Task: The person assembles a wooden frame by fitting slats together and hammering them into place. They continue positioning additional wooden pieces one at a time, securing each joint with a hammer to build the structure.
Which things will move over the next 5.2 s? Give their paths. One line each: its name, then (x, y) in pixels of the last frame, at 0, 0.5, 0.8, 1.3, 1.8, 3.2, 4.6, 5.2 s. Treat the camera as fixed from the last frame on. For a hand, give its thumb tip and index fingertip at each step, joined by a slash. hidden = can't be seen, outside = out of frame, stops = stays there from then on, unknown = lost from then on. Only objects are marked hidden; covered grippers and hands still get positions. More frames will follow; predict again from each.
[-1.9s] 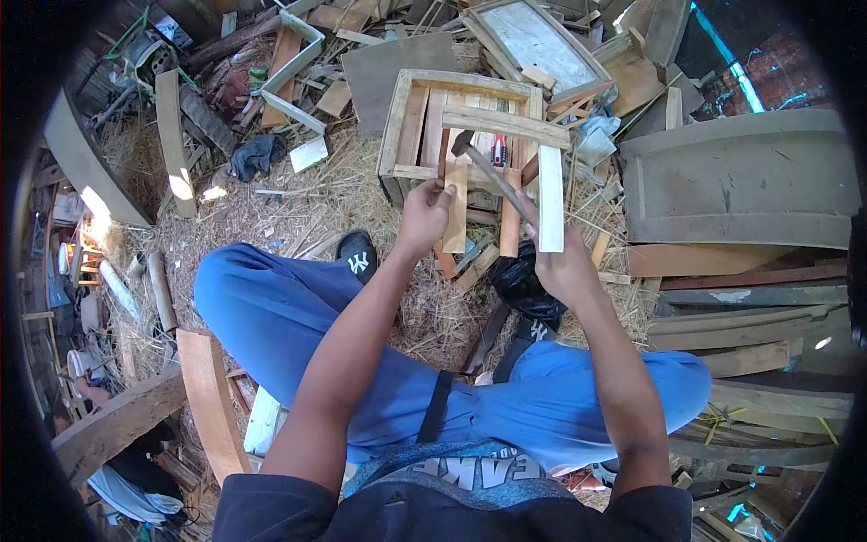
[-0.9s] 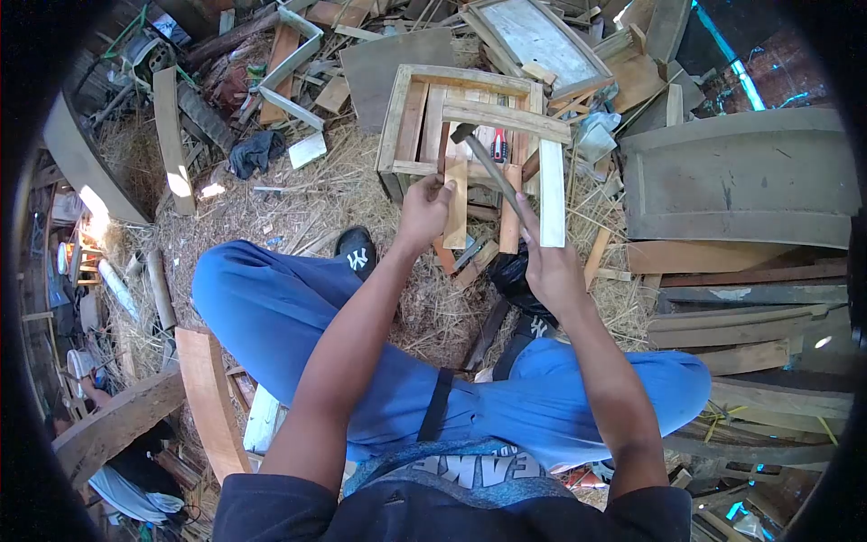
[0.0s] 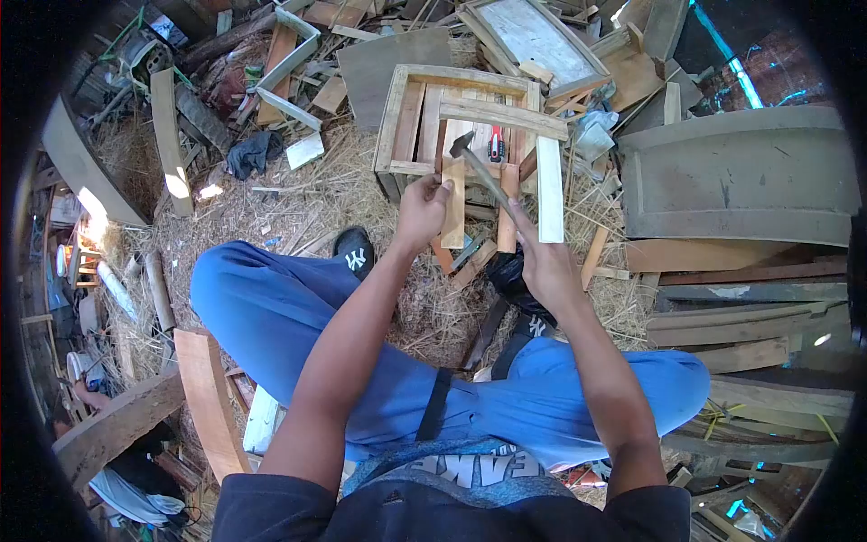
right hand: (532, 239)/(515, 201) (530, 241)/(514, 201) (529, 243)/(515, 200) (526, 242)/(514, 201) (523, 243)/(514, 203) (521, 254)/(510, 215) (522, 241)/(516, 204) (525, 224)/(518, 187)

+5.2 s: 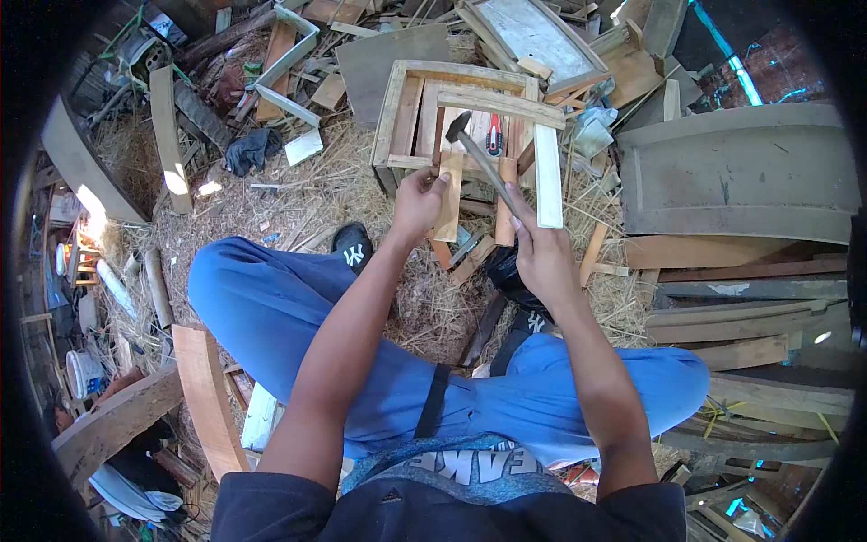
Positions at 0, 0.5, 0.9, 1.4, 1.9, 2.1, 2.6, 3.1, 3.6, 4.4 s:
hammer with wooden handle: (490, 171) (499, 157) (493, 171) (488, 174) (486, 176) (484, 179) (483, 181) (485, 181) (484, 191) (490, 182)
right hand: (523, 218)/(516, 181) (529, 211)/(518, 172) (526, 216)/(512, 179) (520, 227)/(508, 187) (522, 234)/(508, 192) (523, 235)/(510, 194) (521, 235)/(511, 196) (521, 236)/(514, 197) (519, 246)/(506, 206) (524, 236)/(516, 197)

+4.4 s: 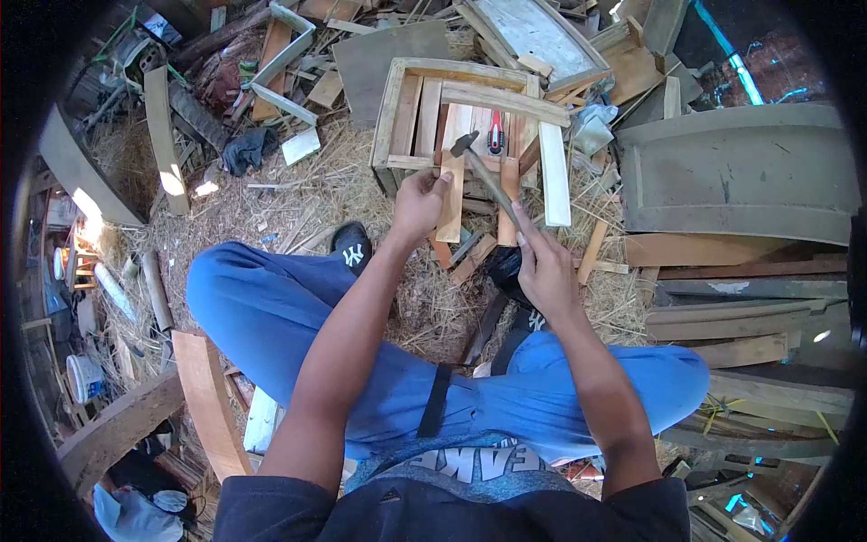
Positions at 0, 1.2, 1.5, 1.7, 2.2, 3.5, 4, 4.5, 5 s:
hammer with wooden handle: (492, 183) (494, 178) (494, 174) (488, 179) (494, 163) (490, 169) (488, 174) stops

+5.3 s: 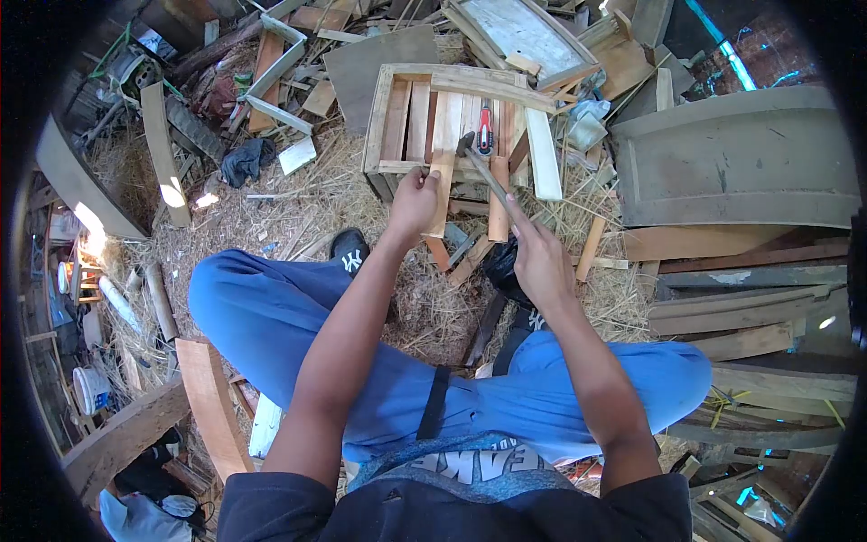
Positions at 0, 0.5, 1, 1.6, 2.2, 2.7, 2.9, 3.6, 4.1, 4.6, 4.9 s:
hammer with wooden handle: (492, 180) (492, 182) (495, 184) (494, 185) (494, 183) (489, 177) (480, 171) (477, 163) (485, 152) (479, 157) (496, 160)
left hand: (433, 169)/(433, 174) (442, 171)/(442, 173) (440, 173)/(422, 152) (440, 175)/(423, 150) (438, 175)/(419, 148) (441, 173)/(421, 151) stops
right hand: (521, 231)/(512, 192) (521, 235)/(514, 198) (522, 237)/(516, 199) (523, 239)/(517, 202) (523, 236)/(518, 219) (524, 236)/(515, 195) (518, 230)/(506, 186) (515, 224)/(505, 179) (519, 220)/(513, 174) (519, 226)/(506, 180) (527, 213)/(519, 178)

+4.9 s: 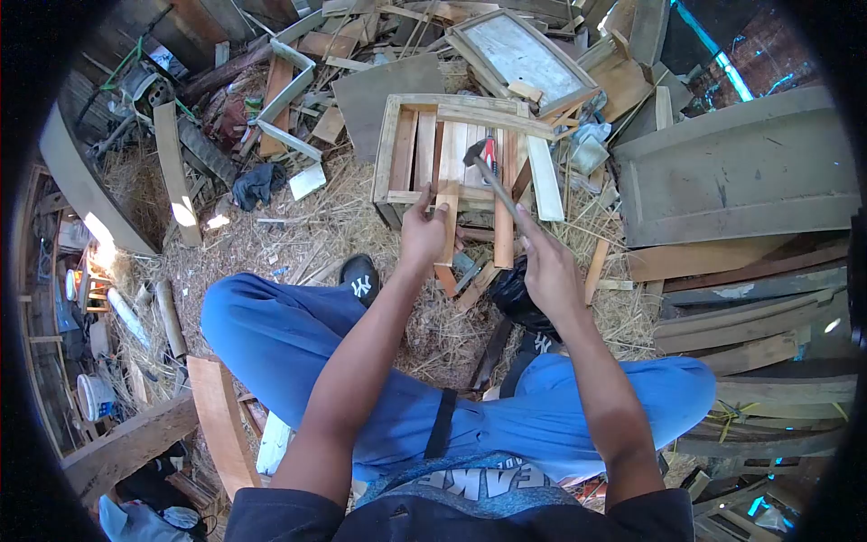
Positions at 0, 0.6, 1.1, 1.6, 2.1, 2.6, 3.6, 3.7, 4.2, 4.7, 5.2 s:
hammer with wooden handle: (500, 190) (494, 204) (491, 208) (484, 204) (482, 205) (476, 212) (480, 208) (482, 199) stops
right hand: (530, 241)/(522, 207) (523, 253)/(517, 217) (517, 262)/(513, 228) (521, 262)/(513, 221) (521, 262)/(507, 218) (519, 267)/(502, 225) (520, 263)/(506, 223) stops

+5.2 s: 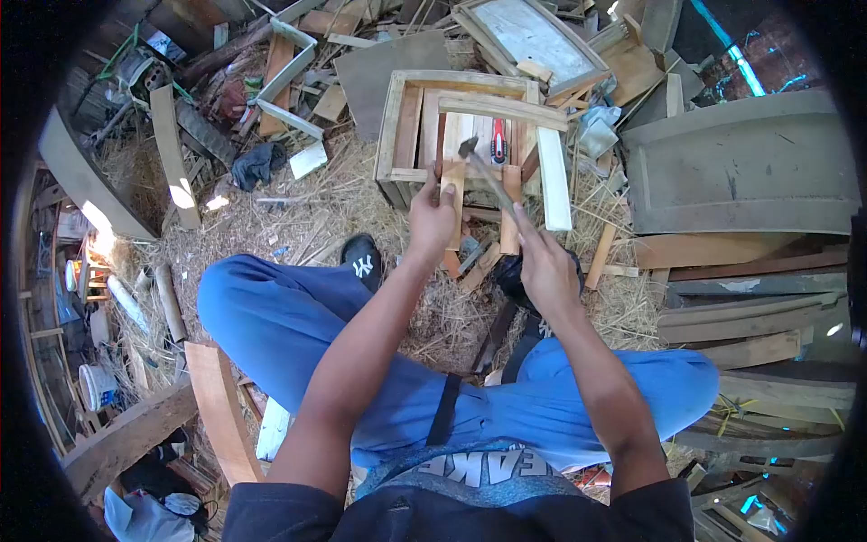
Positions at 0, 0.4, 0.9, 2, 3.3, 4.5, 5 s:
hammer with wooden handle: (494, 183) (490, 183) (487, 184) (503, 173) (492, 179) (498, 157) (494, 160)

